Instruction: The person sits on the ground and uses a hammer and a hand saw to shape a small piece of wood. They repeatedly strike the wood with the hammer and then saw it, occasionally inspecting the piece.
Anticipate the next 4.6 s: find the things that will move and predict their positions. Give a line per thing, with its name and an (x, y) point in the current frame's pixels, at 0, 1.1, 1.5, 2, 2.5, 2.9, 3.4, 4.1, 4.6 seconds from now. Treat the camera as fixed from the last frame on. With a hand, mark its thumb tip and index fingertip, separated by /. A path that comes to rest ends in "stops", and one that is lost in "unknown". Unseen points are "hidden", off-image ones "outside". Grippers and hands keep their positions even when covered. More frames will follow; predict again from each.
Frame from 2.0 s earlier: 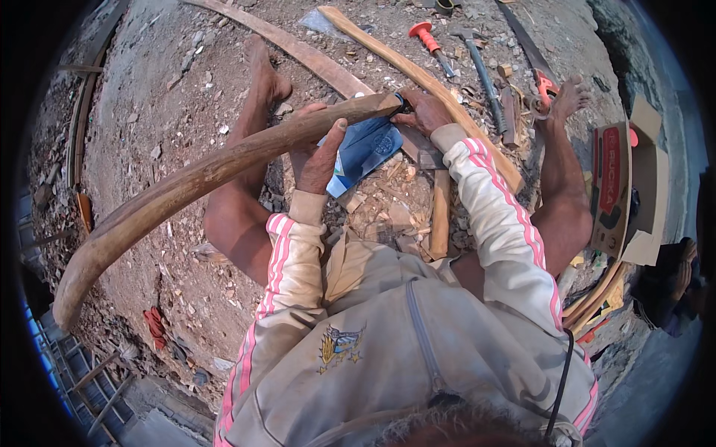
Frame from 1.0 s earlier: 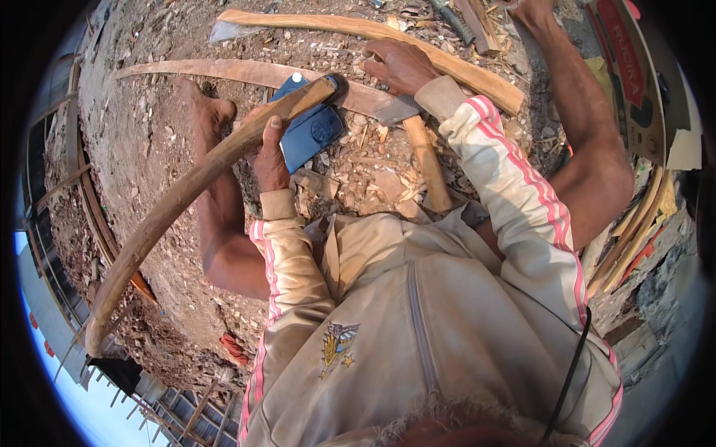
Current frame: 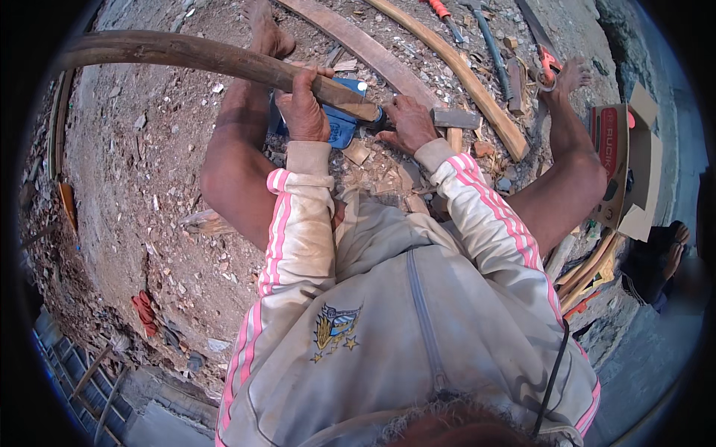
long curved wooden hoe handle: (207, 55) (191, 58) (198, 49) (199, 48) (195, 77) (215, 29) (224, 26) (260, 25) (244, 26)
blue metal hoe blade: (333, 117) (326, 110) (324, 113) (325, 108) (349, 96) (370, 93) (359, 97) (360, 91) (356, 95)
small sledgehammer with wooden handle: (454, 136) (454, 136) (454, 136) (454, 136) (454, 136) (454, 136) (453, 151) stops
left hand: (309, 67)/(306, 65) (206, 48)/(230, 53) (187, 42)/(218, 44) (202, 47)/(227, 47) (291, 51)/(289, 50) (382, 40)/(374, 35) (368, 44)/(354, 21) (380, 86)/(357, 56) (391, 75)/(377, 52)
right hand: (381, 137)/(386, 109) (341, 134)/(365, 108) (326, 128)/(349, 96) (338, 131)/(354, 99) (392, 92)/(391, 65) (429, 82)/(439, 65) (437, 172)/(457, 163) (444, 163)/(444, 155) (442, 162)/(443, 156)

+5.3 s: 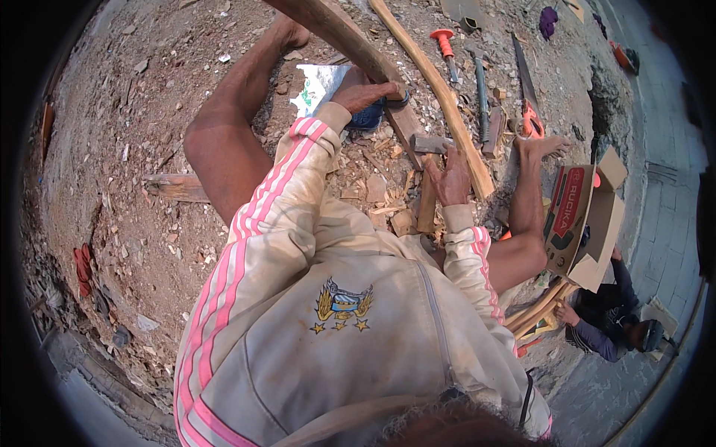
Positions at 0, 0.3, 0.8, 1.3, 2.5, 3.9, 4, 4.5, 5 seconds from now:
long curved wooden hoe handle: (313, 16) (280, 10) (299, 20) outside (282, 7) (204, 27) (223, 13) (233, 14) (257, 8)
blue metal hoe blade: (345, 98) (347, 115) (338, 128) (344, 138) (356, 140) stops
hatchet with orange and black handle: hidden hidden hidden hidden hidden hidden hidden (602, 163) (411, 68)
left hand: (399, 89)/(388, 68) (372, 70)/(373, 70) (323, 24)/(328, 33) outside/(261, 3) (365, 47)/(353, 35) (365, 61)/(356, 48) (372, 57)/(362, 47) (356, 51)/(349, 44) (364, 45)/(355, 41)
right hand: (424, 162)/(447, 145) (373, 127)/(390, 106) (342, 142)/(369, 124) (371, 183)/(390, 168) (479, 150)/(482, 144) (500, 245)/(502, 248) (507, 250)/(506, 254) (580, 164)/(583, 155) (402, 84)/(408, 84)

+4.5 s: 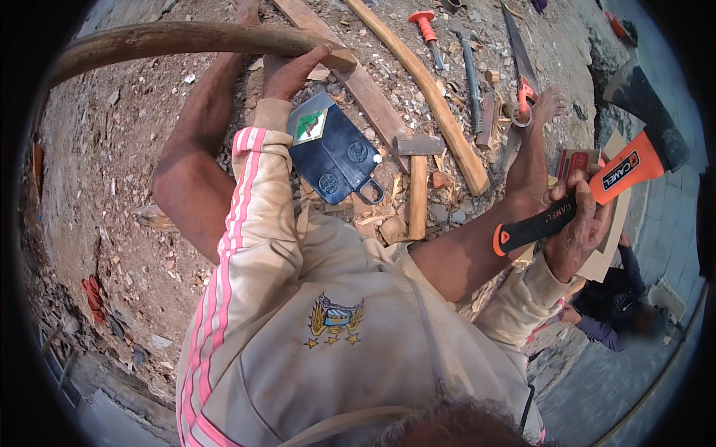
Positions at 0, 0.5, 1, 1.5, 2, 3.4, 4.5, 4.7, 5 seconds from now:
long curved wooden hoe handle: (185, 37) (208, 26) (214, 26) (205, 38) (207, 56) (201, 43) (278, 30) (280, 25) (287, 9)
hatchet with orange and black handle: (613, 179) (388, 65) (389, 65) (376, 71) (396, 74) (389, 81) (431, 119) (429, 115) (413, 108)
left hand: (325, 52)/(318, 44) (331, 46)/(322, 41) (334, 48)/(324, 41) (340, 49)/(330, 41) (353, 57)/(339, 44) (356, 55)/(343, 43) (292, 33)/(306, 36) (295, 26)/(305, 28) (302, 4)/(304, 5)
right hand: (587, 180)/(591, 166) (378, 86)/(386, 84) (368, 83)/(380, 75) (367, 89)/(377, 82) (377, 88)/(388, 79) (377, 98)/(385, 91) (405, 121)/(411, 119) (402, 121)/(408, 116) (394, 116)/(402, 112)

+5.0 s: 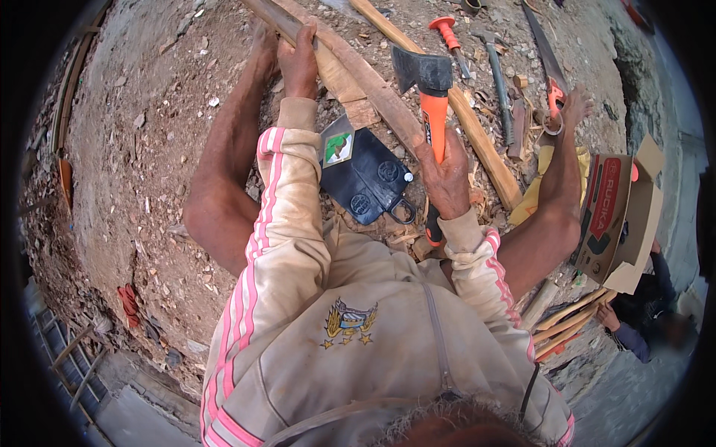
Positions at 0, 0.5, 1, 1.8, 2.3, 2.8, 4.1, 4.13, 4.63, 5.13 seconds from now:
long curved wooden hoe handle: (295, 31) (269, 44) (250, 41) (253, 52) (254, 53) (258, 46) (297, 75) (297, 76) (351, 141) (349, 128)
hatchet with orange and black handle: (435, 129) (425, 150) (388, 177) (388, 179) (422, 201) (406, 194) (549, 297) (546, 297) hidden hidden
left hand: (309, 25)/(312, 24) (266, 30)/(296, 32) (252, 31)/(279, 33) (246, 46)/(280, 50) (251, 47)/(285, 55) (251, 47)/(287, 54) (317, 80)/(308, 81) (317, 81)/(305, 82) (362, 123)/(353, 104) (347, 207)/(386, 183)
right hand: (416, 139)/(425, 132) (397, 157)/(409, 133) (362, 181)/(375, 154) (358, 184)/(368, 157) (376, 203)/(387, 175) (371, 182)/(378, 168) (543, 289)/(544, 293) (538, 289)/(539, 293) (504, 281)/(507, 290) (559, 274)/(560, 272)

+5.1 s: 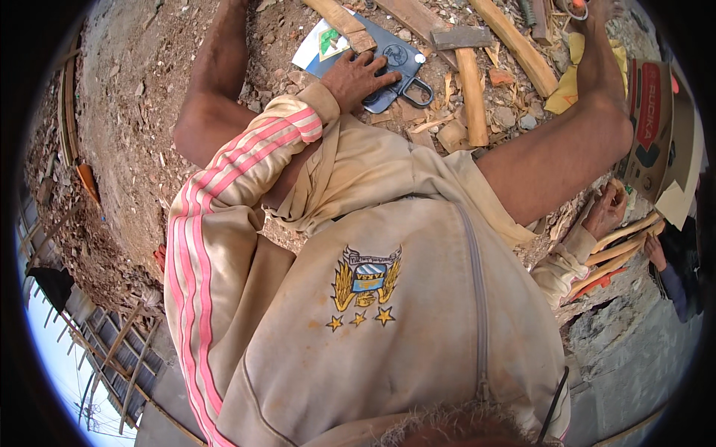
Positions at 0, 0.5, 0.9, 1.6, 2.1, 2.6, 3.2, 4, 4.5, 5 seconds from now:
blue metal hoe blade: (364, 56) (350, 51) (357, 51) (362, 35) (374, 51) (360, 68) stops
small sledgehammer with wooden handle: (469, 76) (469, 76) (469, 76) (469, 76) (469, 76) (469, 76) (496, 65) (518, 89) stops
hatchet with orange and black handle: hidden hidden hidden hidden hidden hidden hidden hidden (567, 186) (617, 221)
small flat piece of wood: hidden hidden (338, 93) (329, 68) (252, 52) (286, 24) (409, 15) outside outside outside
left hand: (360, 105)/(399, 72) (362, 115)/(359, 106) (375, 113)/(366, 111) (346, 76)/(311, 71) (258, 63)/(262, 54) (278, 38)/(290, 23) (411, 21)/(403, 6) outside outside outside
right hand: (610, 185)/(610, 183) (414, 94)/(421, 67) (401, 103)/(408, 91) (427, 68)/(441, 72) (432, 88)/(447, 87) (404, 105)/(410, 87) (492, 88)/(503, 70) (668, 160)/(672, 156) (536, 195)/(537, 198) (604, 216)/(606, 218)

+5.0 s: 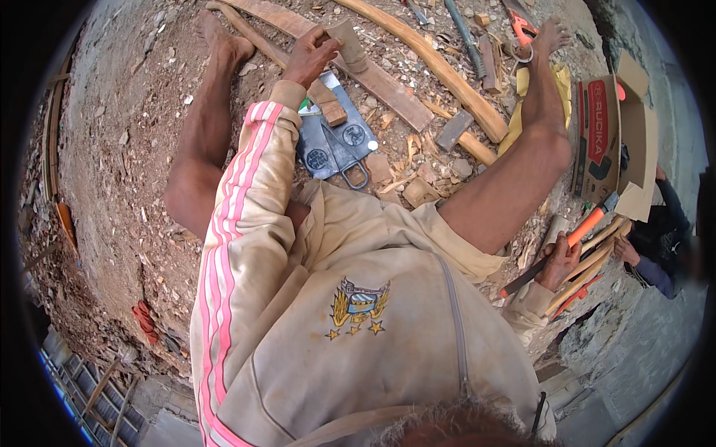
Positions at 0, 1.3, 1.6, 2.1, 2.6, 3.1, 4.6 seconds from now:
hatchet with orange and black handle: (576, 235) (393, 45) (389, 50) (390, 49) (387, 48) (391, 46) (394, 94)
right hand: (563, 234)/(566, 235) (385, 69)/(397, 63) (382, 71)/(395, 65) (383, 73)/(397, 70) (380, 72)/(395, 70) (382, 73)/(395, 71) (385, 113)/(394, 111)

